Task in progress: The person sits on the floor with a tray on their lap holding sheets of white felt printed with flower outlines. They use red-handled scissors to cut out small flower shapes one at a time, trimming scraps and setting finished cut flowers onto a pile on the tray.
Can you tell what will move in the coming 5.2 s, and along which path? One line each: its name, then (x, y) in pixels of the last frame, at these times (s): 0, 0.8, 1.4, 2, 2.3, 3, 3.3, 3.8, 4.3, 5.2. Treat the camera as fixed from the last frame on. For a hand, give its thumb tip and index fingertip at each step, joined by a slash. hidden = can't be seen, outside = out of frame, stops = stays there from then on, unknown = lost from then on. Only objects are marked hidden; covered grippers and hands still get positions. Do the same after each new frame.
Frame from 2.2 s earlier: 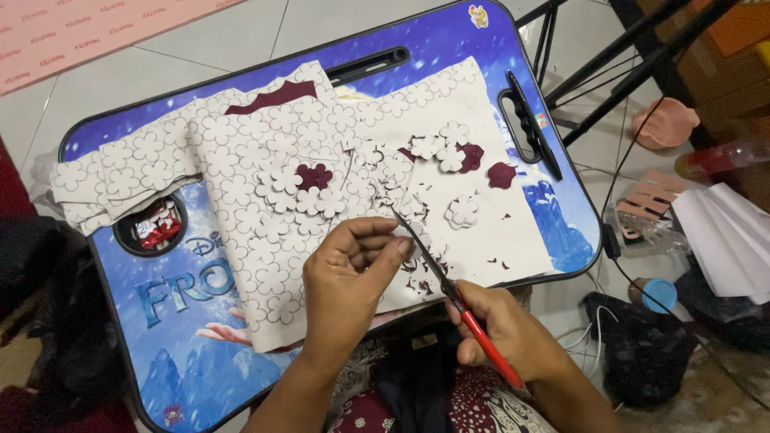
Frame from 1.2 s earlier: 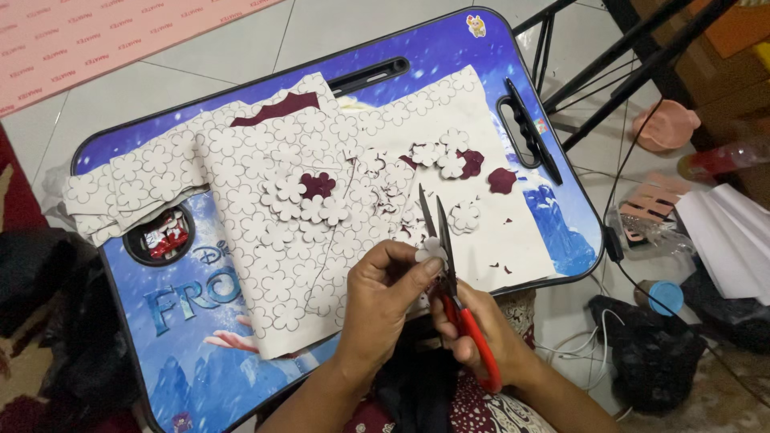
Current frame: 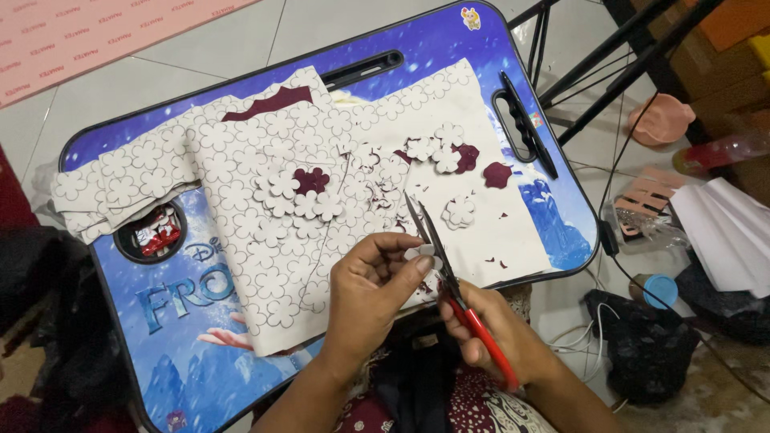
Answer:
red-handled scissors: (449, 280) (447, 285) (453, 276) (451, 283) (451, 287) (451, 290) (452, 291) (449, 296) (449, 292) (443, 281)
small white felt flower: (421, 254) (405, 249) (395, 239) (399, 240) (411, 246) (413, 250) (412, 248) (406, 245) (405, 244) (426, 252)
left hand: (425, 262)/(422, 244) (409, 253)/(405, 237) (395, 239)/(401, 221) (400, 245)/(398, 224) (412, 259)/(399, 223) (418, 263)/(401, 223) (414, 261)/(395, 221) (403, 256)/(381, 217) (410, 257)/(393, 226) (429, 266)/(416, 268)
right hand: (479, 346)/(448, 323) (472, 347)/(461, 325) (472, 331)/(452, 316) (470, 345)/(445, 316) (473, 354)/(441, 314) (479, 357)/(453, 322) (477, 359)/(461, 328) (474, 363)/(467, 334) (474, 357)/(457, 327) (467, 349)/(434, 318)

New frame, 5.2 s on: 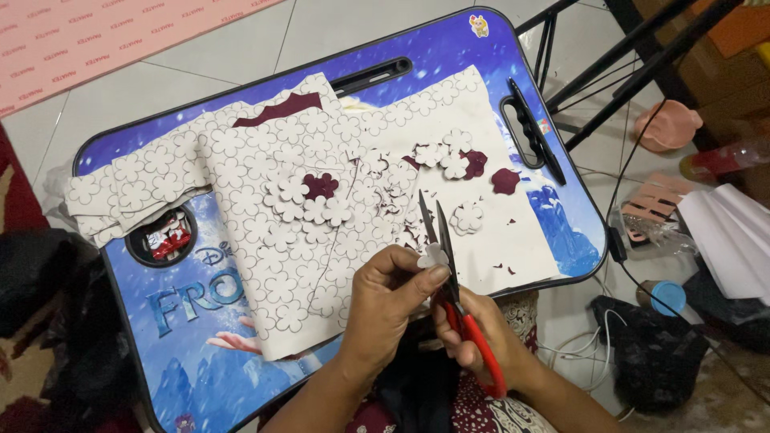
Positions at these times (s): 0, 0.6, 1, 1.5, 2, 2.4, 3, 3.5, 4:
small white felt flower: (433, 257) (438, 266) (431, 264) (414, 261) (409, 256) (414, 261) (409, 257) stops
left hand: (436, 271)/(423, 273) (437, 268)/(433, 253) (432, 272)/(427, 251) (416, 266)/(415, 250) (410, 263)/(406, 235) (417, 266)/(406, 234) (414, 263)/(402, 233) (408, 259)/(408, 234) (414, 271)/(389, 215)
right hand: (476, 356)/(440, 324) (481, 358)/(438, 320) (480, 360)/(452, 331) (474, 358)/(459, 331) (471, 359)/(442, 321) (470, 361)/(449, 329) (468, 358)/(458, 333) (476, 355)/(452, 323) (478, 362)/(454, 331)

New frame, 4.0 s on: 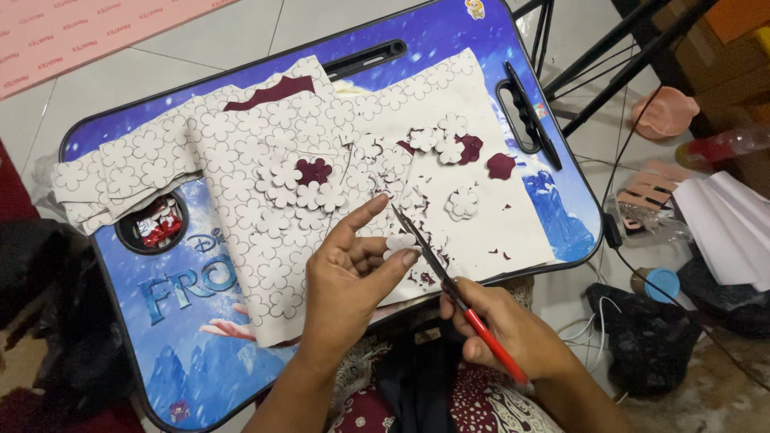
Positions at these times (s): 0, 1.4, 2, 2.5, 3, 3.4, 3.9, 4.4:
red-handled scissors: (449, 286) (446, 288) (449, 291) (461, 268) (459, 267) (486, 255) (517, 220) (512, 222)
small white felt flower: (401, 244) (394, 256) (389, 255) (385, 221) (384, 218) hidden hidden hidden
left hand: (409, 257)/(384, 202) (404, 262)/(386, 213) (396, 261)/(383, 215) (378, 226)/(383, 204) (381, 231)/(378, 204) (283, 185)/(242, 158) (441, 151)/(437, 128) (448, 132)/(439, 125)
right hand: (473, 346)/(449, 318) (474, 352)/(468, 326) (471, 354)/(472, 326) (483, 317)/(452, 310) (478, 315)/(451, 308) (518, 307)/(468, 296) (554, 235)/(487, 264) (546, 236)/(484, 267)

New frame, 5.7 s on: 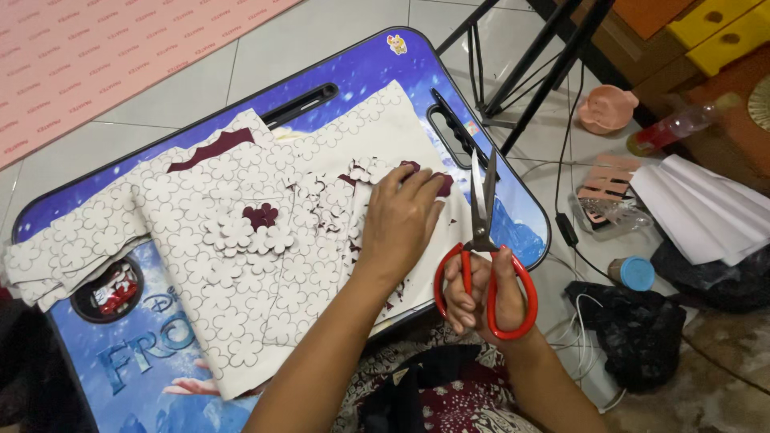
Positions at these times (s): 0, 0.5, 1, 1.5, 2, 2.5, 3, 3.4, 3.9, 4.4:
red-handled scissors: (481, 235) (478, 233) (479, 232) (481, 230) (482, 236) (440, 276) (431, 251) (430, 260) (430, 262) (433, 270)
maroon and white felt flower: (442, 184) (443, 185) (411, 215) (392, 223) (374, 216) (380, 247) (392, 212) (395, 225) (396, 231) (394, 237)
left hand: (440, 203)/(439, 178) (441, 183)/(435, 185) (389, 204)/(404, 205) (394, 222)/(387, 212) (376, 220)/(373, 210) (378, 251)/(379, 229) (392, 216)/(381, 199) (395, 238)/(380, 209) (394, 245)/(384, 211) (393, 247)/(381, 211)
right hand: (513, 246)/(451, 276) (508, 246)/(449, 278) (507, 244)/(451, 275) (510, 243)/(455, 277) (512, 249)/(458, 284) (462, 328)/(418, 305) (445, 298)/(410, 283) (445, 318)/(413, 281) (448, 319)/(419, 293) (453, 323)/(433, 308)

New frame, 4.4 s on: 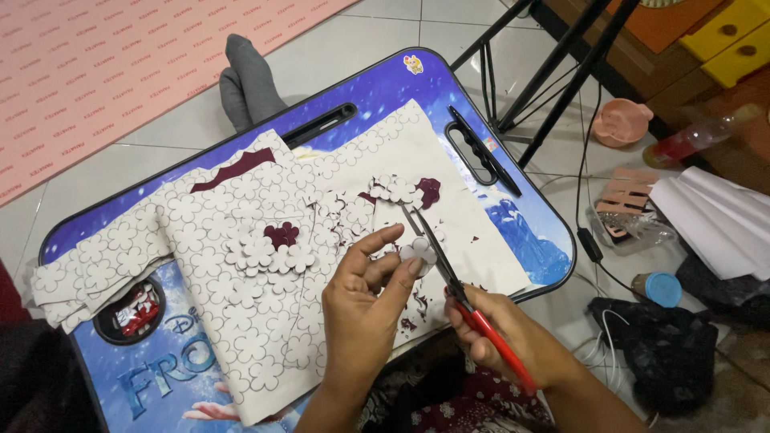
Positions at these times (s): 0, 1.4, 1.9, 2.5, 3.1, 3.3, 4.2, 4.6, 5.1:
red-handled scissors: (455, 287) (468, 308) (466, 309) (462, 309) (447, 300) (444, 295) (452, 308) stops
maroon and white felt flower: (417, 255) (435, 277) (427, 272) (418, 270) (428, 274) (428, 273) (430, 284) (437, 292) (434, 292)
left hand: (415, 265)/(401, 228) (437, 286)/(406, 236) (425, 279)/(391, 230) (416, 276)/(384, 229) (427, 280)/(417, 282) (428, 283)/(418, 290) (431, 287)/(421, 269) (440, 296)/(429, 277) (429, 297)/(426, 276)
right hand: (480, 343)/(455, 327) (504, 373)/(460, 343) (504, 376)/(481, 352) (494, 369)/(480, 350) (487, 363)/(431, 335) (483, 362)/(425, 327) (488, 370)/(432, 331) (500, 365)/(431, 335) (498, 369)/(461, 358)

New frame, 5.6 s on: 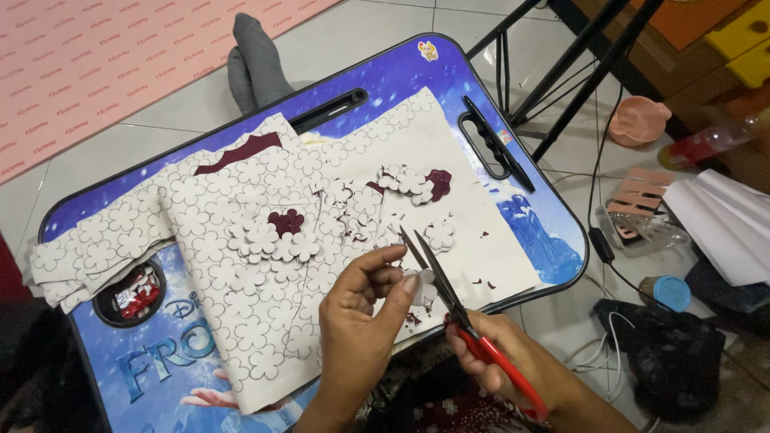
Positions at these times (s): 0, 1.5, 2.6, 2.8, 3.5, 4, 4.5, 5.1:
left hand: (411, 282)/(403, 253) (416, 285)/(388, 238) (415, 285)/(382, 236) (423, 295)/(392, 245) (410, 290)/(376, 237) (411, 289)/(385, 242) (432, 296)/(424, 293) (428, 295)/(419, 294)
right hand: (500, 372)/(464, 355) (495, 381)/(461, 358) (486, 381)/(454, 354) (492, 385)/(449, 352) (495, 392)/(473, 363) (492, 382)/(458, 358) (493, 381)/(443, 354) (480, 376)/(447, 355)

